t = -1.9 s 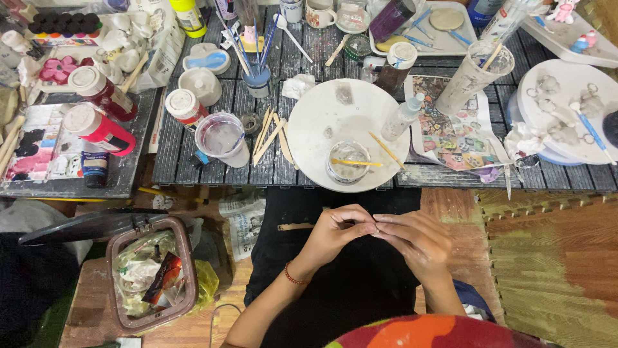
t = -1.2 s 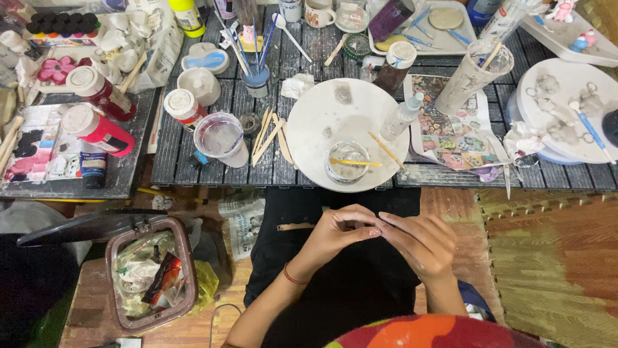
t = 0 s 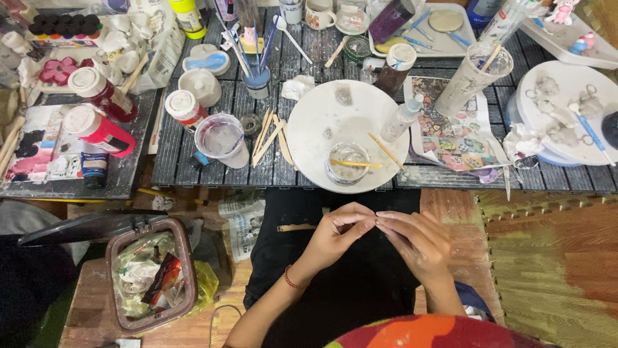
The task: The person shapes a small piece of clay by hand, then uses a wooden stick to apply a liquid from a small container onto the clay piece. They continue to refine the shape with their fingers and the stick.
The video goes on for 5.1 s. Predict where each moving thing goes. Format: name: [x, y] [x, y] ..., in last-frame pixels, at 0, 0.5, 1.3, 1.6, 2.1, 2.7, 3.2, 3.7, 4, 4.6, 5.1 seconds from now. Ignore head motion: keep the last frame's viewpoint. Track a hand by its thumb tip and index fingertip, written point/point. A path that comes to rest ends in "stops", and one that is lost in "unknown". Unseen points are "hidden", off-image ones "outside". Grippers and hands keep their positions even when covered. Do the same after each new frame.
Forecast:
small grey clay piece: [376, 220] [373, 225] [369, 227] [368, 229] [374, 223] [373, 220] [373, 219] [388, 214] [373, 207] [365, 205] [362, 211]
left hand: [370, 224]/[377, 223] [371, 226]/[377, 222] [368, 231]/[371, 227] [367, 229]/[375, 228] [364, 219]/[377, 225] [369, 223]/[376, 224] [369, 222]/[372, 220] [339, 197]/[346, 191] [325, 186]/[310, 165] [358, 205]/[368, 208] [358, 212]/[363, 212]
right hand: [380, 226]/[386, 218] [373, 233]/[379, 224] [368, 236]/[373, 218] [369, 235]/[376, 221] [379, 228]/[385, 223] [373, 223]/[379, 210] [375, 227]/[377, 214] [394, 211]/[396, 207] [380, 212]/[379, 202] [370, 209]/[370, 196] [367, 218]/[369, 204]

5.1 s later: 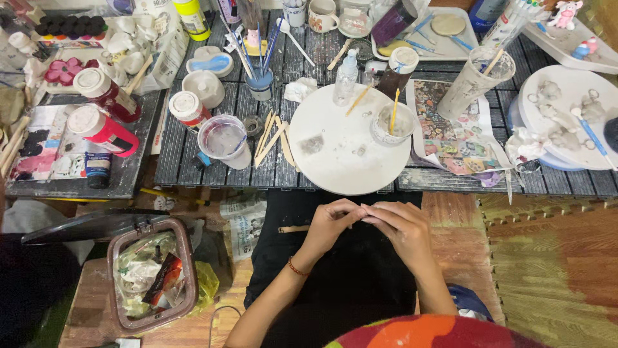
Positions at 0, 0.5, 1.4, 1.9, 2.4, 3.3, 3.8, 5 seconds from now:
small grey clay piece: [363, 213] [361, 212] [365, 229] [367, 226] [370, 222] [341, 169] [348, 171] [339, 214]
left hand: [359, 213]/[364, 213] [339, 193]/[369, 211] [363, 229]/[369, 228] [363, 227]/[370, 227] [360, 222]/[366, 222] [323, 195]/[331, 193] [332, 202]/[333, 200] [339, 211]/[347, 215]
right hand: [368, 220]/[370, 205] [367, 221]/[367, 207] [365, 235]/[368, 220] [373, 232]/[372, 222] [374, 220]/[380, 216] [342, 169]/[341, 163] [348, 169]/[351, 164] [346, 222]/[342, 208]

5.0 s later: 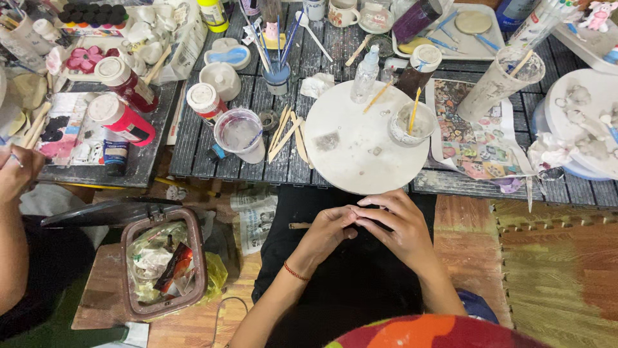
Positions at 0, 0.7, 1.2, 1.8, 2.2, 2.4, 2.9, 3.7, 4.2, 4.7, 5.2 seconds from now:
small grey clay piece: [354, 215] [344, 215] [334, 219] [335, 226] [343, 230] [355, 231] [371, 245] [373, 256] [375, 258] [372, 270] [378, 261]
left hand: [354, 211]/[362, 216] [319, 173]/[370, 169] [304, 172]/[359, 155] [298, 177]/[353, 154] [293, 188]/[345, 156] [296, 207]/[338, 165] [366, 247]/[370, 243] [369, 255]/[370, 253] [368, 259]/[369, 255] [373, 271]/[370, 265] [374, 263]/[378, 255]
right hand: [361, 223]/[359, 208] [353, 226]/[351, 216] [343, 250]/[343, 220] [341, 254]/[341, 224] [345, 236]/[348, 224] [351, 235]/[356, 228] [369, 255]/[372, 248] [373, 264]/[380, 254] [376, 263]/[382, 252] [375, 276]/[379, 265] [380, 268]/[388, 257]

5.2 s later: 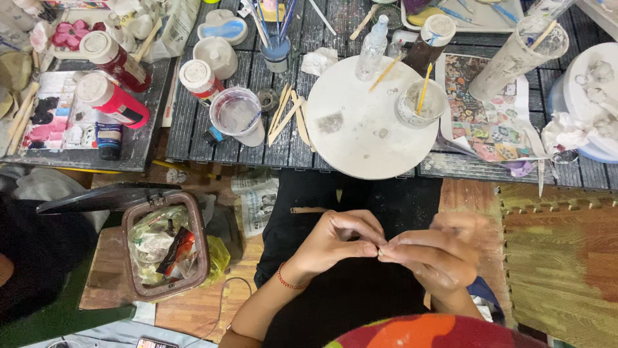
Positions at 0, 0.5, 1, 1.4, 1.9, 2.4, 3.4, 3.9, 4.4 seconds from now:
small grey clay piece: [380, 251] [383, 244] [382, 242] [381, 242] [375, 252] [378, 255] [377, 237] [382, 235] [385, 234]
left hand: [376, 252]/[381, 243] [376, 244]/[381, 239] [378, 241]/[379, 238] [374, 245]/[377, 240] [375, 254]/[380, 250] [374, 260]/[380, 253] [373, 240]/[377, 235] [377, 233]/[380, 233] [378, 233]/[383, 232]
right hand: [383, 260]/[391, 248] [384, 251]/[394, 237] [384, 248]/[392, 238] [384, 251]/[392, 237] [382, 260]/[386, 243] [383, 265]/[391, 246] [382, 247]/[388, 237] [388, 240]/[393, 233] [389, 240]/[399, 231]

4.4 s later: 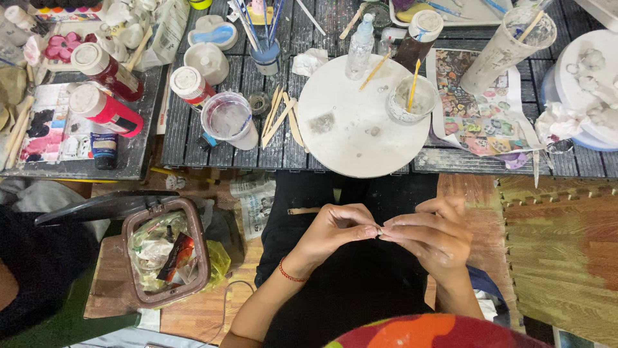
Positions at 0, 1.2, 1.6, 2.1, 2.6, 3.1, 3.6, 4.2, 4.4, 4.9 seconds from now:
small grey clay piece: [380, 232] [379, 230] [378, 231] [382, 226] [399, 199] [400, 197] [403, 202] [390, 216] [395, 218] [392, 222]
small grey clay lump: [375, 130] [375, 130] [375, 130] [375, 130] [375, 130] [376, 131] [392, 168] [384, 214] [389, 218] [388, 220]
left hand: [373, 231]/[377, 230] [375, 231]/[377, 229] [373, 230]/[379, 229] [375, 228]/[380, 225] [369, 151]/[368, 130] [379, 139]/[376, 123] [397, 177]/[389, 157] [389, 226]/[394, 204] [385, 231]/[397, 207] [383, 233]/[397, 206]
right hand: [383, 238]/[392, 228] [378, 240]/[387, 225] [382, 237]/[389, 225] [380, 232]/[390, 220] [398, 201]/[403, 195] [399, 201]/[407, 195] [400, 206]/[411, 201] [391, 220]/[399, 212] stops

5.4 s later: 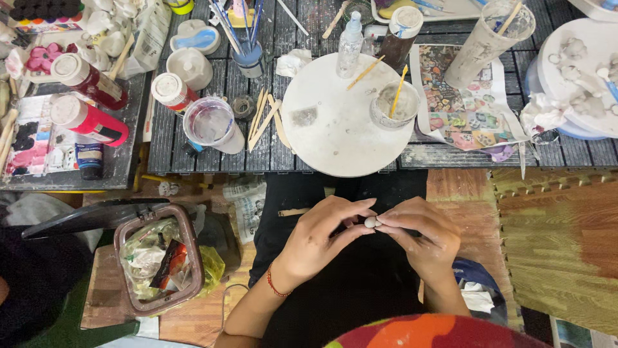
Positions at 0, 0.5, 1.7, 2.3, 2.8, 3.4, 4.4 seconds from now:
small grey clay piece: [379, 222] [376, 221] [382, 214] [388, 207] [379, 212] [377, 215] [376, 217]
small grey clay lump: [370, 222] [367, 219] [360, 207] [330, 139] stops
left hand: [368, 235]/[371, 200] [364, 230]/[364, 215] [359, 216]/[359, 202] [333, 146]/[331, 132] [371, 215]/[374, 210] [369, 220]/[372, 213] [372, 223]/[373, 217]
right hand: [378, 225]/[387, 216] [375, 224]/[386, 216] [381, 218]/[389, 208] [388, 210]/[396, 204] [382, 214]/[388, 206] [378, 220]/[385, 209] [378, 224]/[384, 214]

